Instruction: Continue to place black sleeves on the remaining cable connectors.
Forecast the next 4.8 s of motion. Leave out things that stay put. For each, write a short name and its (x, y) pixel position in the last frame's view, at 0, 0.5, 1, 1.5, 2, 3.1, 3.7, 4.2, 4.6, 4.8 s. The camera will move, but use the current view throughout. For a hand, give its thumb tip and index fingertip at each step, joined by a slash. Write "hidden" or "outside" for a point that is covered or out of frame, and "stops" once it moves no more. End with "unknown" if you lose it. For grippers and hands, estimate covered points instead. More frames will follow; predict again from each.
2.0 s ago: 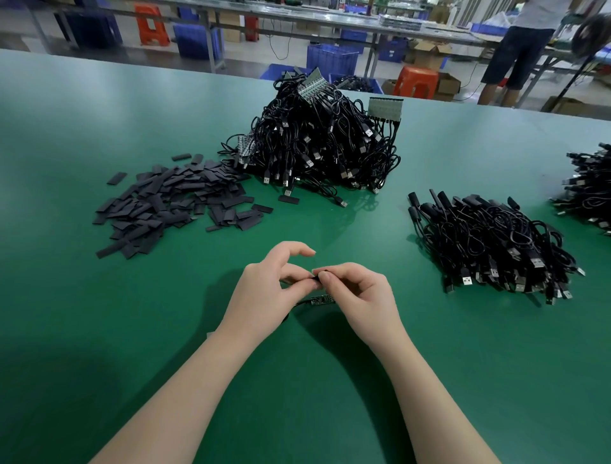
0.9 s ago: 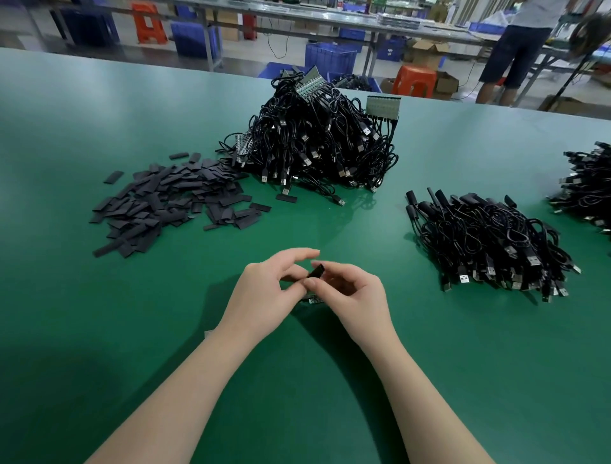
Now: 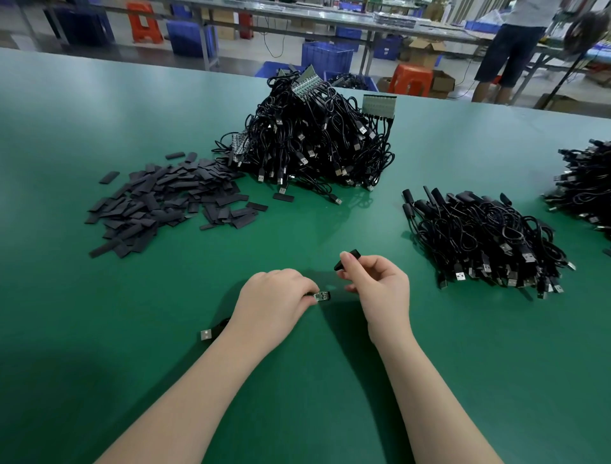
flat black sleeve: (347, 259) (344, 257) (343, 256) (342, 255) (344, 257) (343, 258) (342, 257) (341, 259) (338, 262) (334, 265)
coiled black USB cable: (277, 308) (287, 280) (283, 280) (282, 279) (283, 282) (282, 297) stops
left hand: (318, 288)/(320, 281) (307, 270)/(315, 261) (310, 270)/(322, 258) (308, 271)/(320, 260) (311, 271)/(323, 259) (311, 273)/(323, 261) (310, 271)/(323, 260) (310, 272)/(325, 261) (311, 274)/(326, 263) (312, 272)/(320, 252)
right hand: (343, 256)/(346, 267) (338, 254)/(345, 262) (339, 255)/(345, 259) (336, 257)/(344, 260) (336, 260)/(347, 260) (336, 261)/(345, 261) (335, 262)/(339, 249) (331, 264)/(338, 253) (330, 269)/(336, 259) (325, 273)/(332, 264)

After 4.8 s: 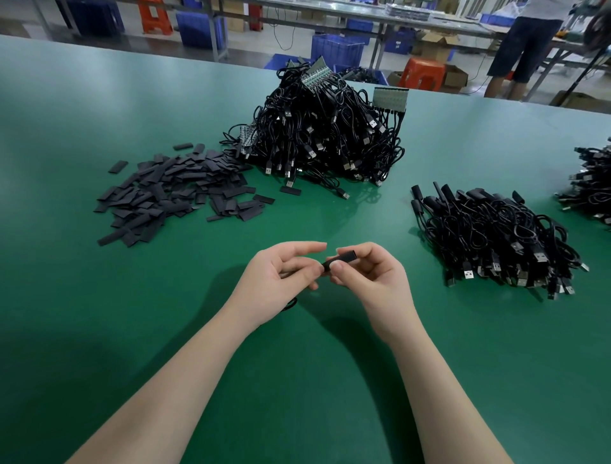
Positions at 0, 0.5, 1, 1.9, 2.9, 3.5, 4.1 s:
flat black sleeve: (340, 259) (350, 252) (341, 256) (342, 256) (336, 252) (330, 248) (328, 250)
coiled black USB cable: (288, 292) (290, 276) (291, 277) (294, 276) (291, 278) (286, 272) (286, 274)
left hand: (317, 266)/(326, 245) (321, 269)/(325, 257) (318, 270)/(322, 260) (320, 270)/(324, 266) (315, 265)/(323, 258) (313, 260)/(318, 252) (307, 261)/(315, 256)
right hand: (331, 266)/(338, 257) (339, 252)/(347, 250) (332, 257)/(338, 254) (327, 261)/(336, 254) (323, 257)/(345, 226) (331, 256)/(345, 224) (314, 263)/(342, 220)

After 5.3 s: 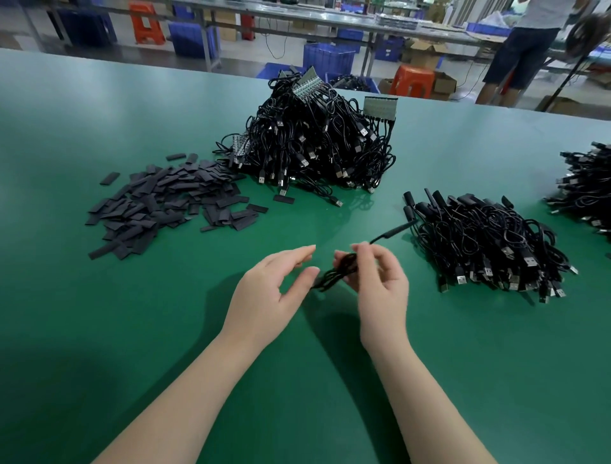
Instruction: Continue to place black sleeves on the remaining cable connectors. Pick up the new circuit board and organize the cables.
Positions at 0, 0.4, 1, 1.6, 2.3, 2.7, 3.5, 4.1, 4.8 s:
flat black sleeve: (397, 230) (431, 197) hidden hidden hidden hidden hidden hidden hidden
coiled black USB cable: (339, 273) (447, 239) hidden hidden hidden hidden hidden hidden hidden
green circuit board strip with attached black cables: (380, 107) (380, 107) (380, 107) (378, 104) outside (416, 114) (268, 295) (293, 254) (284, 261)
left hand: (312, 269)/(315, 248) (306, 264)/(315, 254) (299, 263)/(312, 254) (300, 264)/(312, 258) (302, 264)/(314, 260) (291, 257)/(301, 245) (283, 277)/(278, 239) (301, 256)/(323, 238) (320, 252)/(321, 243)
right hand: (358, 246)/(348, 250) (424, 222)/(429, 212) (392, 138)/(418, 112) (384, 105)/(399, 105) outside/(466, 15) (451, 129)/(448, 139) (334, 262)/(327, 248) (322, 245)/(323, 249) (324, 252)/(326, 252)

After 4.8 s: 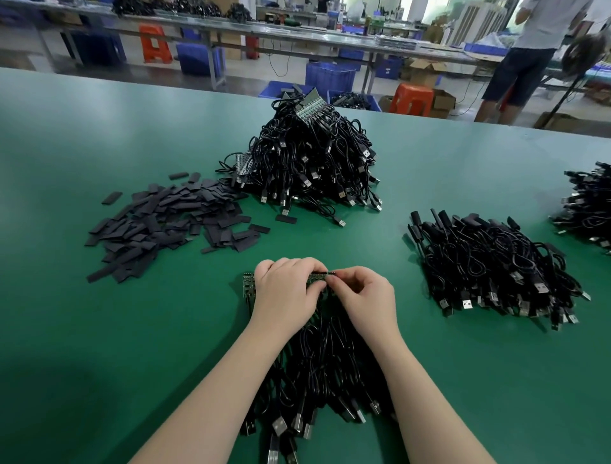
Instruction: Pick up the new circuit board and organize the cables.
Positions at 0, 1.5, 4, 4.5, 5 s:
green circuit board strip with attached black cables: (286, 285) (284, 290) (281, 302) stops
coiled black USB cable: hidden (346, 260) hidden hidden (281, 283)
flat black sleeve: hidden hidden hidden (182, 232) (333, 221)
left hand: (323, 277)/(324, 267) (315, 251)/(321, 235) unknown
right hand: (327, 277)/(329, 277) (357, 233)/(359, 225) (190, 248)/(172, 242) (209, 249)/(180, 232) (329, 228)/(330, 204)

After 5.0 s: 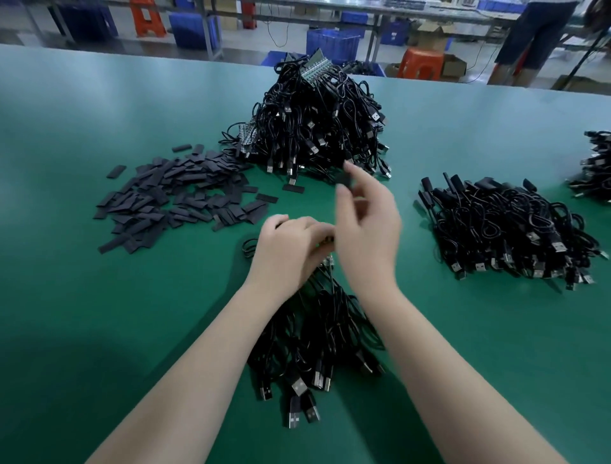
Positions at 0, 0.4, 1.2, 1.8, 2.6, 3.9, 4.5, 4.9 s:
coiled black USB cable: (291, 249) (309, 254) (317, 265) (315, 265) (312, 263) (311, 264) (316, 268) (317, 267)
flat black sleeve: (345, 181) (359, 250) (369, 255) (366, 254) (372, 247) (368, 248) (368, 250) (372, 246)
left hand: (321, 240)/(326, 230) (346, 243)/(346, 234) (355, 261)/(353, 246) (350, 259)/(353, 255) (349, 257)/(352, 244) (348, 258)/(351, 245) (353, 262)/(359, 249) (347, 261)/(353, 234)
right hand: (340, 188)/(341, 163) (357, 249)/(366, 231) (365, 247)/(365, 239) (352, 258)/(355, 249) (366, 249)/(370, 244) (361, 255)/(366, 241) (358, 258)/(362, 245) (363, 250)/(368, 239)

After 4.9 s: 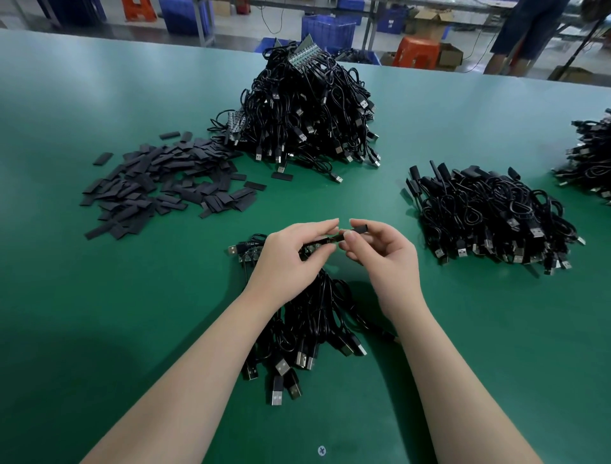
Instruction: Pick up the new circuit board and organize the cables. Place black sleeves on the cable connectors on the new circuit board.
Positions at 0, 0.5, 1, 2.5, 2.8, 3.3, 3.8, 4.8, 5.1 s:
coiled black USB cable: (302, 253) (298, 251) (300, 255) (296, 251) (306, 249) (317, 246) (514, 213) hidden hidden
flat black sleeve: (354, 232) (350, 234) (353, 233) (334, 237) (355, 226) (388, 220) hidden hidden hidden
left hand: (331, 246)/(337, 220) (330, 243)/(335, 233) (334, 243)/(337, 231) (326, 239)/(328, 227) (332, 244)/(333, 217) (334, 240)/(333, 218) (313, 236)/(321, 219) (294, 237)/(309, 229) (289, 249)/(306, 244)
right hand: (346, 235)/(350, 224) (342, 237)/(345, 229) (346, 234)/(347, 228) (340, 234)/(343, 213) (344, 232)/(338, 245) (353, 227)/(348, 230) (496, 180)/(510, 184) (310, 233)/(319, 243) (311, 239)/(326, 248)

